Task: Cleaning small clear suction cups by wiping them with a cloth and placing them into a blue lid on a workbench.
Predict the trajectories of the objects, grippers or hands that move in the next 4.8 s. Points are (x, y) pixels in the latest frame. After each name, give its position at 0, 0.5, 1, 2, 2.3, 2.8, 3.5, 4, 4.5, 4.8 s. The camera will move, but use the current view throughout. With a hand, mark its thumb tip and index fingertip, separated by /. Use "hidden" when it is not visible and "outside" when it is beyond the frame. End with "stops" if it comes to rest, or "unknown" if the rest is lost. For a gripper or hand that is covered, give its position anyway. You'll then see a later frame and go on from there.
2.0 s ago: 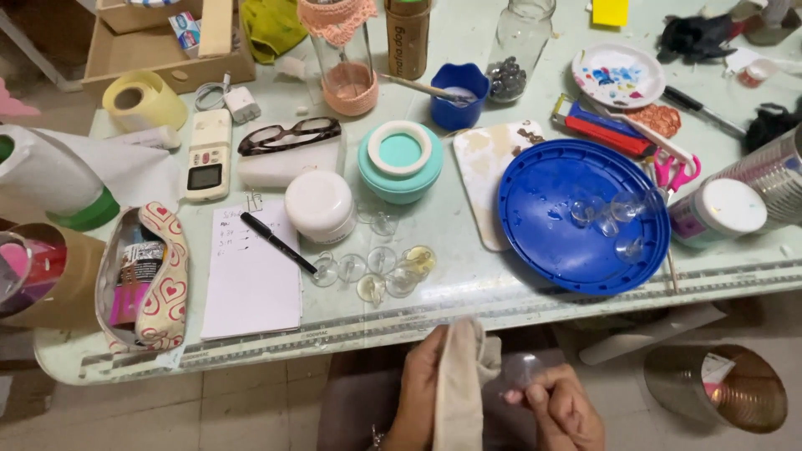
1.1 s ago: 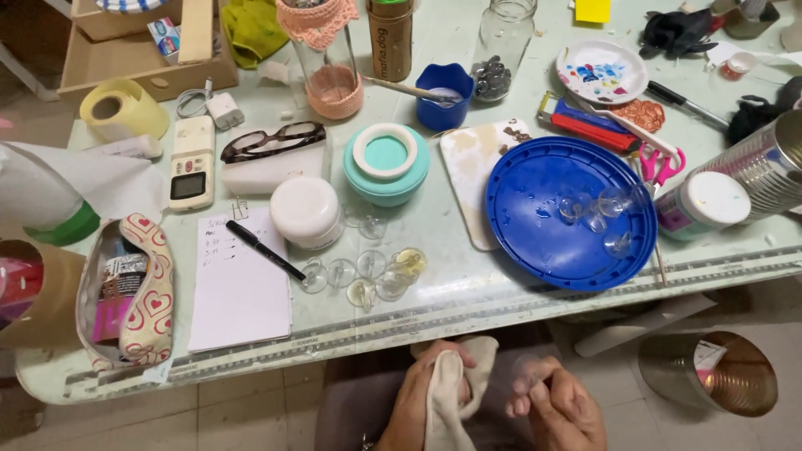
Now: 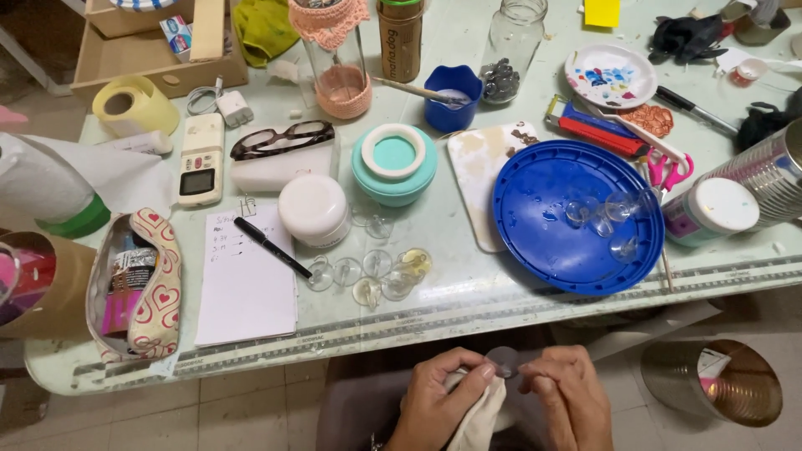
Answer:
off-white cloth: (477, 411) (483, 416) (486, 417) (494, 418) (492, 420) (489, 417) (484, 415) (500, 432) stops
clear suction cup: (503, 362) (504, 370) (502, 358) (514, 359) (512, 358) (503, 350) (496, 359) (512, 400) (513, 380) (511, 379)
left hand: (491, 370)/(496, 376) (499, 383)/(506, 364) (502, 370)/(506, 367) (510, 373)/(512, 368) (508, 372)/(509, 369) (499, 365)/(502, 362) (488, 367)/(492, 366) (502, 384)/(506, 389) (514, 393)/(515, 387) (512, 394)/(516, 387)
right hand: (542, 379)/(522, 375) (526, 379)/(519, 347) (520, 381)/(533, 349) (523, 383)/(535, 358) (517, 385)/(527, 361) (516, 380)/(520, 345) (526, 393)/(520, 353) (545, 392)/(526, 383) (539, 383)/(531, 367) (538, 393)/(527, 379)

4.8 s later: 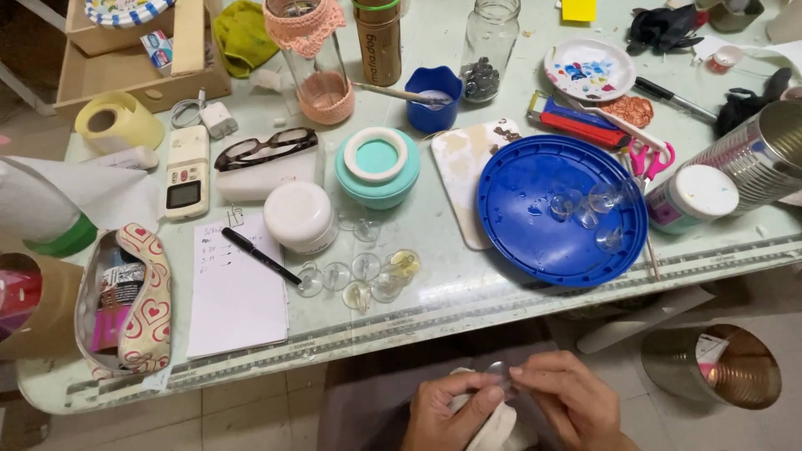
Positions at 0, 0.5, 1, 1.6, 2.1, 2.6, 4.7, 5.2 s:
off-white cloth: (494, 426) (494, 427) (492, 429) (496, 430) (489, 423) (483, 413) (443, 371) (460, 354)
clear suction cup: (500, 376) (502, 382) (497, 375) (497, 378) (491, 359) (487, 359) (399, 242) (399, 242)
clear suction cup: (564, 204) (564, 204) (564, 204) (564, 204) (564, 204) (564, 204) (564, 267) (495, 345)
left hand: (501, 390)/(505, 383) (504, 389)/(508, 382) (501, 389)/(509, 393) (503, 392)/(513, 394) (485, 370)/(500, 355) (490, 371)/(492, 352) (448, 384)/(431, 380) (424, 334)/(481, 314)
right hand: (526, 388)/(515, 375) (525, 385)/(517, 368) (514, 398)/(511, 367) (508, 394)/(509, 379) (521, 394)/(524, 372) (500, 378)/(505, 385) (583, 271)/(572, 274) (506, 348)/(500, 350)

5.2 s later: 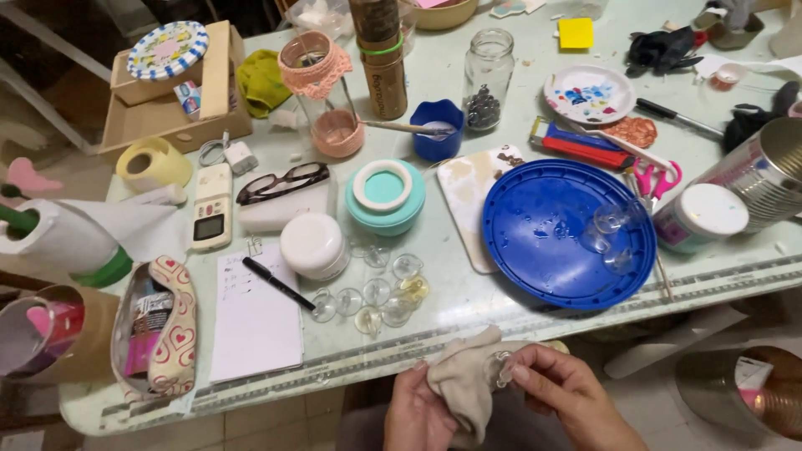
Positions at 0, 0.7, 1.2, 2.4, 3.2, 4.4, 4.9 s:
off-white cloth: (466, 378) (467, 379) (485, 404) (474, 379) (475, 384) (485, 400) (468, 391)
clear suction cup: (501, 370) hidden hidden (483, 396) hidden hidden hidden
small clear plastic hook: hidden hidden (500, 410) hidden hidden (485, 308) (486, 298)
left hand: (429, 358)/(487, 338) (469, 381)/(466, 410) (481, 391)/(495, 399) (476, 402)/(462, 420) (472, 401)/(473, 422) (479, 407)/(487, 414) (473, 404)/(474, 420)
right hand: (514, 372)/(508, 374) (490, 394)/(480, 361) (506, 408)/(493, 403) (491, 418)/(495, 398) (496, 383)/(492, 390) (492, 315)/(496, 319) (491, 414)/(481, 396)

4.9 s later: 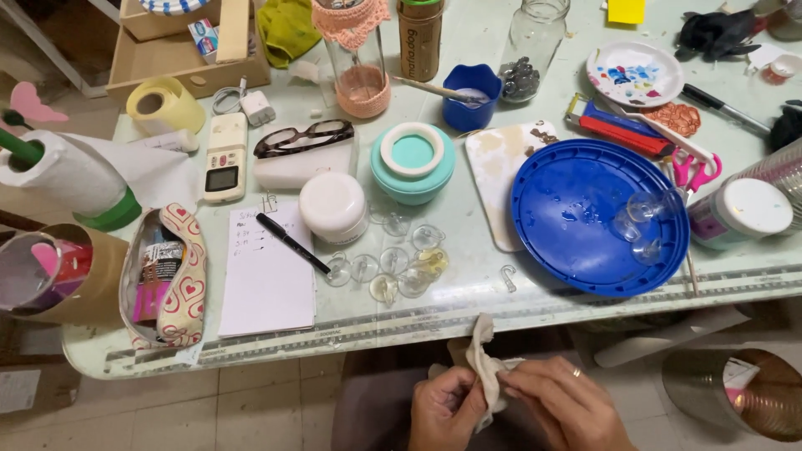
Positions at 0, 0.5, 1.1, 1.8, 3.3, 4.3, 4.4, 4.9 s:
off-white cloth: (484, 370) (479, 365) (497, 376) (502, 395) (472, 353) (509, 370) (512, 373) (533, 382)
clear suction cup: hidden (499, 372) hidden hidden (453, 308) (466, 309) hidden hidden
left hand: (489, 383)/(487, 399) (488, 390)/(484, 401) (483, 380)/(491, 383) (481, 371)/(491, 385) (452, 315)/(455, 313) (471, 326)/(470, 304) (470, 318)/(469, 296) (528, 388)/(525, 361)
right hand: (513, 396)/(504, 377) (518, 386)/(509, 384) (531, 365)/(526, 374) (517, 371)/(500, 357) (495, 351)/(479, 335) (536, 373)/(526, 376) (536, 371)/(526, 370) (546, 379)/(537, 380)

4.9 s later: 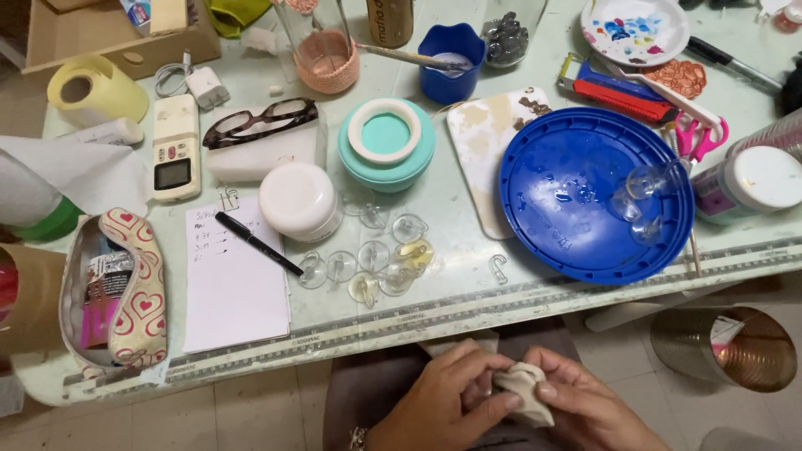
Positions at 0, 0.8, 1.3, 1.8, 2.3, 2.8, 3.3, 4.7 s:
off-white cloth: (523, 388) (528, 382) (590, 267) (575, 202) (633, 240) (482, 327) stops
clear suction cup: hidden hidden hidden (459, 310) (462, 328) (450, 311) (449, 303) (460, 317)
left hand: (517, 401)/(514, 367) (500, 376)/(489, 363) (495, 352)/(477, 347) (451, 325)/(448, 299) (460, 340)/(443, 309) (445, 319)/(447, 300) (444, 314)/(445, 295) (458, 331)/(465, 320)
right hand: (537, 383)/(527, 382) (542, 400)/(519, 396) (588, 291)/(588, 290) (578, 217)/(573, 209) (589, 229)/(636, 250) (489, 355)/(472, 324) (476, 360)/(477, 333) (501, 346)/(477, 324)

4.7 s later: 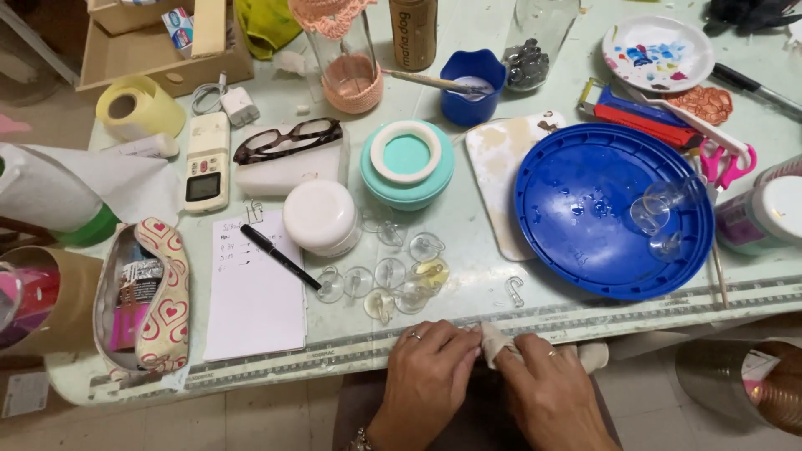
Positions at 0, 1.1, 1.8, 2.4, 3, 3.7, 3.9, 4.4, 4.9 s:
off-white cloth: (496, 345) (534, 379) (496, 338) (520, 373) (533, 385) (518, 415) (537, 422) (543, 400) (533, 400)
clear suction cup: (476, 333) (484, 341) (467, 330) (473, 337) (487, 350) (512, 376) (512, 387) (515, 380) (503, 364)
left hand: (473, 347)/(480, 336) (470, 350)/(492, 341) (466, 337)/(468, 332) (469, 339)/(467, 337) (484, 349)/(480, 342) (512, 404)/(513, 390) (502, 399)/(500, 389) (509, 395)/(502, 365) (504, 386)/(496, 354)
right hand: (516, 365)/(492, 341) (545, 395)/(526, 375) (522, 363)/(496, 347) (534, 393)/(512, 367) (523, 379)/(514, 338) (514, 373)/(498, 376) (539, 362)/(553, 404) (518, 386)/(532, 384) (525, 398)/(515, 365)

